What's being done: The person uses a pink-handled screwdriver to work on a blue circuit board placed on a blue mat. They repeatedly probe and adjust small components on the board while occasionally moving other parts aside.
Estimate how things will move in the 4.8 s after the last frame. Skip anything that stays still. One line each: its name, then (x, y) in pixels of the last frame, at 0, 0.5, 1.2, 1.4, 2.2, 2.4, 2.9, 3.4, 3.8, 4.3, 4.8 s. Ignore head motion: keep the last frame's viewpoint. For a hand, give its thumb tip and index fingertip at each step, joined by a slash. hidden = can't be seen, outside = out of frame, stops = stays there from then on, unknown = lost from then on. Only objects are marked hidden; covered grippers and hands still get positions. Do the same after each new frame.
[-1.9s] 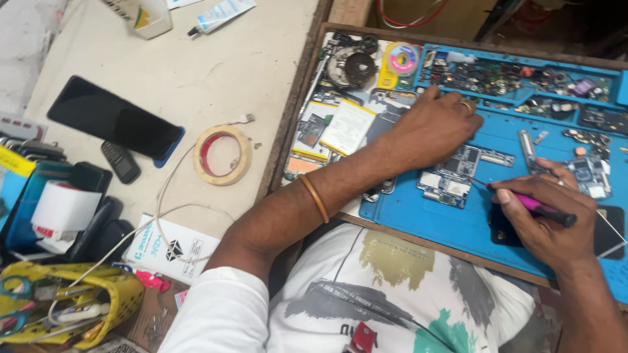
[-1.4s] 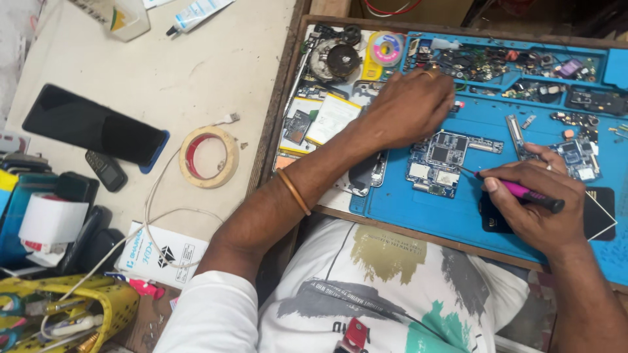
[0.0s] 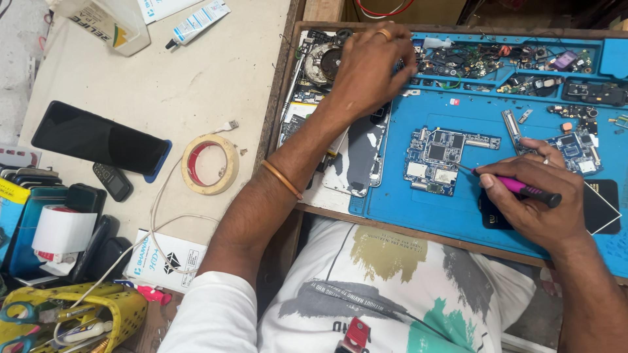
left hand: (410, 70)/(406, 65) (406, 89)/(409, 86) (419, 84)/(413, 81) (420, 81)/(415, 80) (457, 82)/(455, 84) (479, 81)/(471, 81) (469, 83)/(470, 76) (472, 86)/(469, 76) (467, 82)/(469, 78) (471, 92)/(468, 87) (475, 82)/(474, 68)

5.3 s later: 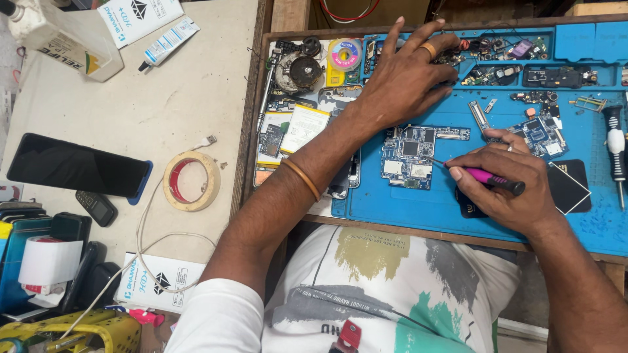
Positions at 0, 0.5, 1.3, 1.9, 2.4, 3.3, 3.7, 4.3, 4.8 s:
left hand: (446, 92)/(449, 82) (468, 77)/(482, 66) (427, 85)/(435, 79) (439, 76)/(438, 72) (438, 75)/(434, 76) (436, 96)/(440, 88) (435, 94)/(433, 92) (438, 94)/(443, 87) (440, 88)/(446, 85)

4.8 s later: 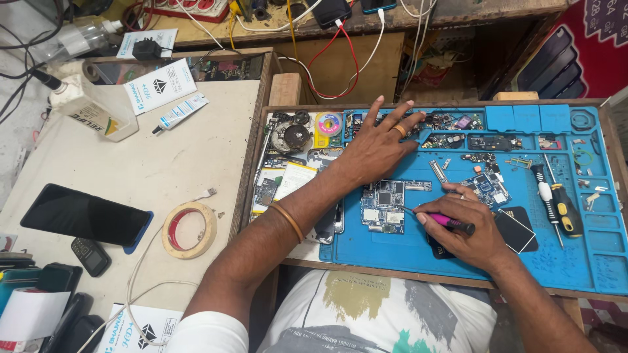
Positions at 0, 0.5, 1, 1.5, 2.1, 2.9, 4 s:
left hand: (405, 152)/(410, 150) (393, 149)/(406, 139) (400, 147)/(402, 141) (410, 145)/(407, 143) (403, 151)/(400, 145) (407, 155)/(411, 148) (395, 204)/(414, 187)

